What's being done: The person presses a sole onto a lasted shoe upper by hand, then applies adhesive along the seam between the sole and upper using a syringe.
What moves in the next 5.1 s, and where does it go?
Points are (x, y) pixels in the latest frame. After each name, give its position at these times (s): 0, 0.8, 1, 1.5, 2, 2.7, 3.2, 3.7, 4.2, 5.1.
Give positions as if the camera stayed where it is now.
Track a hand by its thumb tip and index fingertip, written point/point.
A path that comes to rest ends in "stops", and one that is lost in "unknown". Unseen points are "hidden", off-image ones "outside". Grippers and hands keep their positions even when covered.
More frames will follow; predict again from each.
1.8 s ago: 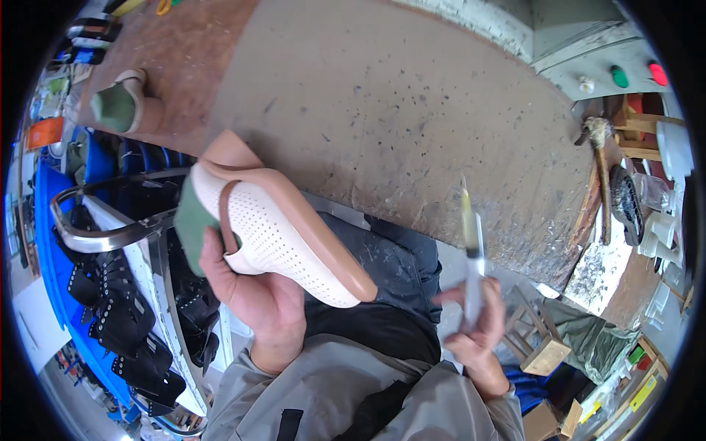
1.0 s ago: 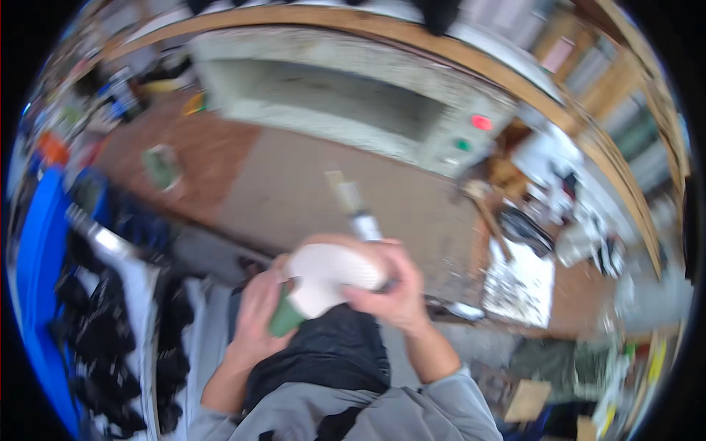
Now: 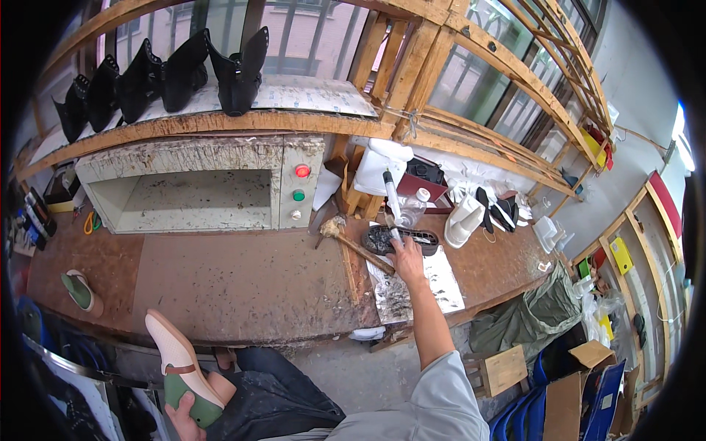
cream perforated heeled shoe on green last: (183, 370) (183, 366) (184, 364) (195, 370) (204, 370) (208, 375) (209, 376) (207, 376) (211, 379) (200, 378)
glue syringe: (395, 234) (308, 283) (245, 252) (255, 262) (237, 301) (187, 326) (176, 322) (183, 322) (185, 324) (199, 336)
black glue-stained rubber sole: (399, 240) (322, 291) (266, 268) (244, 266) stops
left hand: (186, 396)/(178, 383) (200, 393)/(187, 381) (203, 394)/(179, 381) (217, 398)/(186, 386) (218, 397)/(186, 381) (221, 405)/(187, 384) (223, 406)/(188, 385) (219, 403)/(188, 385) (224, 408)/(195, 391) (212, 402)/(194, 391)
right hand: (389, 256)/(392, 243) (311, 310)/(316, 303) (246, 279)/(251, 273) (270, 263)/(258, 251) (242, 312)/(249, 295) (192, 328)/(187, 314) (178, 322)/(176, 308) (181, 317)/(186, 305) (186, 320)/(188, 307) (202, 332)/(206, 320)

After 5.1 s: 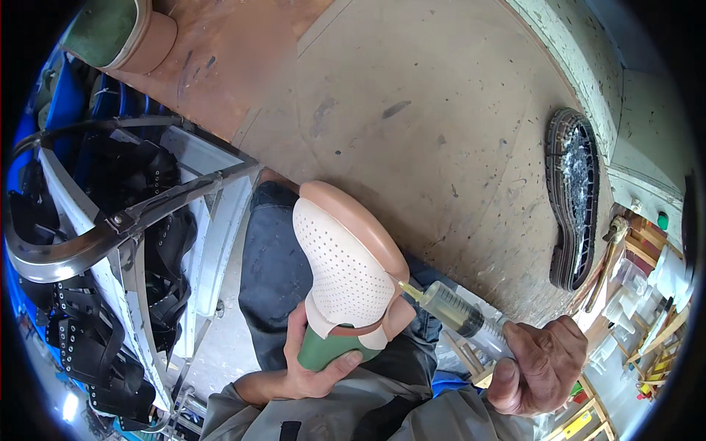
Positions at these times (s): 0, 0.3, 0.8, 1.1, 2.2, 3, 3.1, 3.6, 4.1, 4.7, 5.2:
cream perforated heeled shoe on green last: (346, 281) (343, 282) (339, 285) (331, 285) (332, 287) (339, 285) (339, 286) (363, 303) (356, 322) hidden hidden
glue syringe: (466, 320) (463, 328) (458, 338) (453, 342) (454, 352) (469, 366) (471, 367) (479, 370) (465, 348) (537, 250) (553, 238)
left hand: (356, 357)/(319, 297) (359, 360)/(320, 298) (357, 366)/(329, 309) (355, 366)/(330, 313) (366, 363)/(349, 311) (369, 360)/(360, 315) (367, 361)/(364, 314) (365, 370)/(376, 315) (342, 385)/(351, 323) unknown
right hand: (503, 368)/(515, 322) (499, 370)/(507, 329) (493, 379)/(499, 340) (487, 380)/(493, 346) (477, 389)/(489, 358) (494, 397)/(503, 369) (498, 398)/(506, 370) (500, 392)/(505, 372) (485, 369)/(490, 354) (523, 286)/(539, 257) (527, 270)/(553, 249)

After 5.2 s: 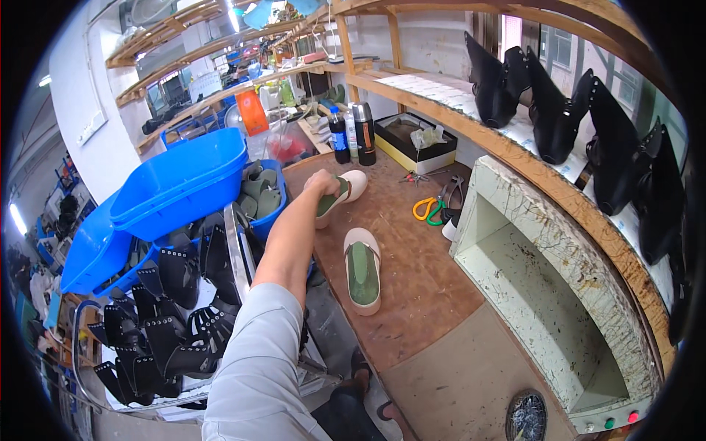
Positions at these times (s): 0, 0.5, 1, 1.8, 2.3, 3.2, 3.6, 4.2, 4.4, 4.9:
cream perforated heeled shoe on green last: (362, 270) (374, 270) (451, 382) (463, 393) (378, 429) outside outside outside outside outside
glue syringe: outside outside outside (543, 440) outside outside outside outside outside outside
left hand: (337, 194)/(330, 187) (383, 242)/(377, 246) (417, 339)/(448, 330) (467, 381)/(453, 348) outside/(376, 428) outside outside outside outside outside
right hand: outside outside outside outside/(547, 435) outside outside outside outside outside outside

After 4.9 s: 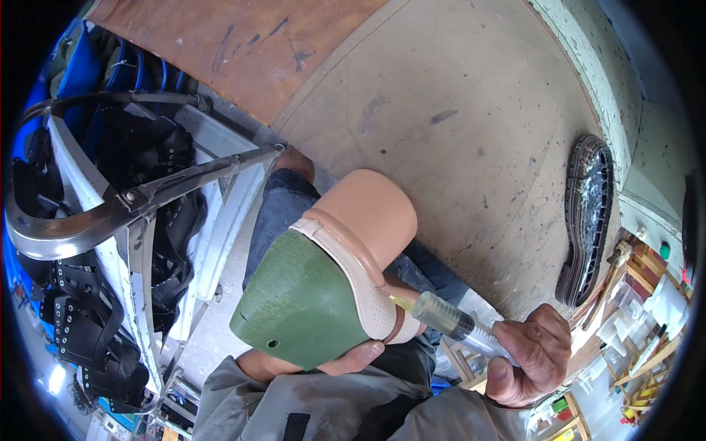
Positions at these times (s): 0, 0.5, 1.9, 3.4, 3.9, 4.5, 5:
cream perforated heeled shoe on green last: (331, 276) (324, 277) (339, 291) (399, 299) (415, 358) (424, 403) (447, 339)
glue syringe: (459, 325) (459, 329) (488, 357) (471, 369) (557, 373) (565, 338) (570, 302)
left hand: (368, 352)/(380, 292) (360, 352)/(366, 281) (367, 357)/(348, 249) (340, 347)/(376, 280) (351, 349)/(399, 319) (380, 388)/(330, 376) (391, 352)/(376, 330)
right hand: (488, 361)/(500, 327) (488, 358)/(498, 327) (512, 386)/(521, 361) (481, 385)/(489, 370) (452, 403)/(522, 359) (476, 420)/(529, 399) (494, 368)/(543, 310)

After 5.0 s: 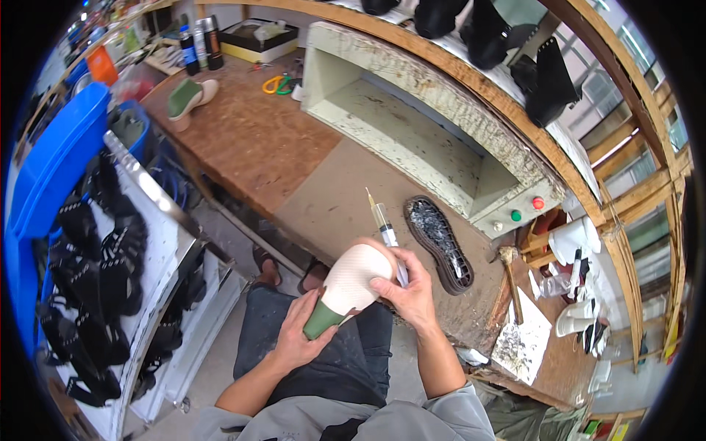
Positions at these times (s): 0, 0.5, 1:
cream perforated heeled shoe on green last: (351, 284) (320, 282) (322, 293)
glue syringe: (387, 234) (449, 239) (369, 260)
left hand: (333, 329)/(316, 292) (311, 320)/(294, 289) (312, 325)/(294, 291)
right hand: (375, 280)/(388, 253) (449, 250)/(454, 235) (384, 274)/(387, 257)

